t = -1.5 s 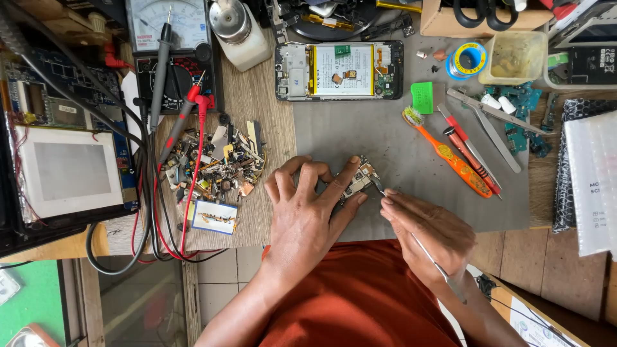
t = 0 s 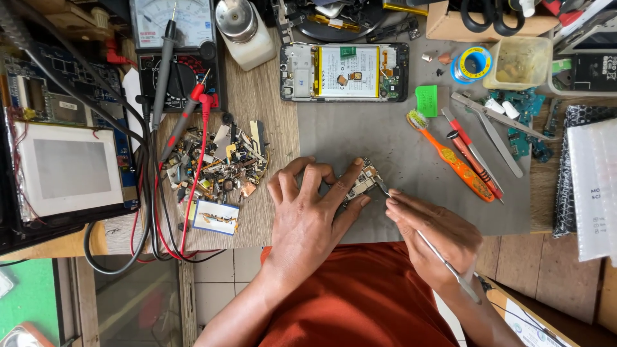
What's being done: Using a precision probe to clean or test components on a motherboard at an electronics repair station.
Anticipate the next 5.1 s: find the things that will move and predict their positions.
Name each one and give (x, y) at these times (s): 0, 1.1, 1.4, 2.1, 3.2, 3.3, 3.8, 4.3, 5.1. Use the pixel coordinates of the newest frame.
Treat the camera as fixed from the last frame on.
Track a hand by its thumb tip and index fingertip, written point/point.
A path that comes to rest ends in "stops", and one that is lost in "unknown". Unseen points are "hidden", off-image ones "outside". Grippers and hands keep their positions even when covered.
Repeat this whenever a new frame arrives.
right hand: (391, 210)/(390, 203) (389, 209)/(391, 201) (398, 212)/(396, 204) (410, 215)/(399, 198) (400, 217)/(395, 205) (399, 215)/(395, 205) (395, 221)/(394, 209) (390, 214)/(389, 206) (390, 215)/(388, 204)

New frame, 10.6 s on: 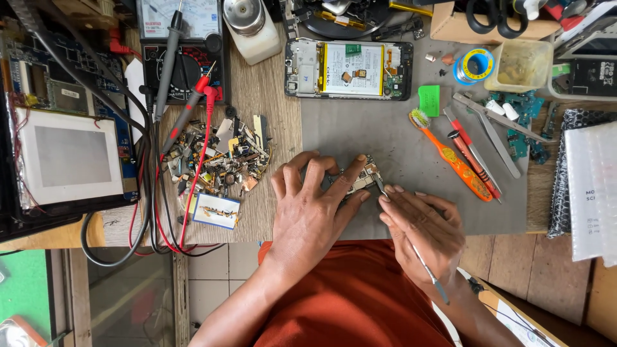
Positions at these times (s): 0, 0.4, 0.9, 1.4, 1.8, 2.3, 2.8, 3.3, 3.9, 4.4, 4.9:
right hand: (384, 212)/(380, 201) (392, 216)/(383, 202) (394, 218)/(392, 206) (388, 212)/(384, 199) (392, 215)/(387, 202) (385, 209)/(381, 199) stops

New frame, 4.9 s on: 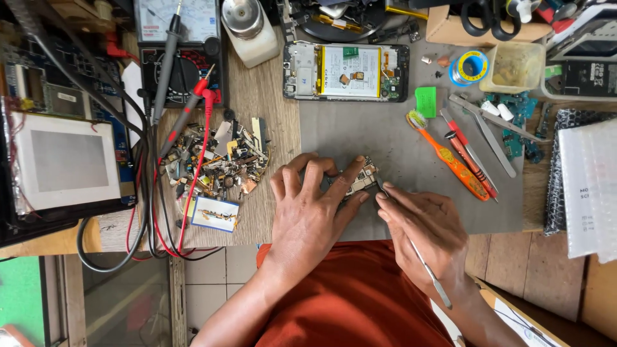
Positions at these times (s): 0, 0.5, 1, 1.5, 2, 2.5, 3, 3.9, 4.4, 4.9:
metal spatula probe: (412, 244) (411, 245) (406, 245) (413, 249) (406, 248) (402, 258) (400, 250) (406, 245) stops

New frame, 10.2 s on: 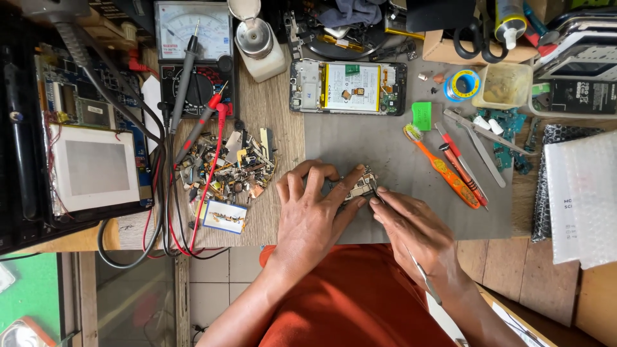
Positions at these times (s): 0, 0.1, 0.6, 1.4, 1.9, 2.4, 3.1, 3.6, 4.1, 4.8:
metal spatula probe: (405, 245) (403, 242) (406, 244) (402, 240) (403, 241) (408, 240) (409, 241) (411, 240) (426, 243) (417, 242)
right hand: (377, 215)/(373, 203) (381, 209)/(368, 200) (377, 215)/(375, 203) (381, 207)/(368, 198) (381, 208)/(367, 198) (383, 209)/(368, 199) (384, 211)/(371, 202) (384, 211)/(371, 202) (394, 213)/(389, 201) (390, 214)/(385, 204)

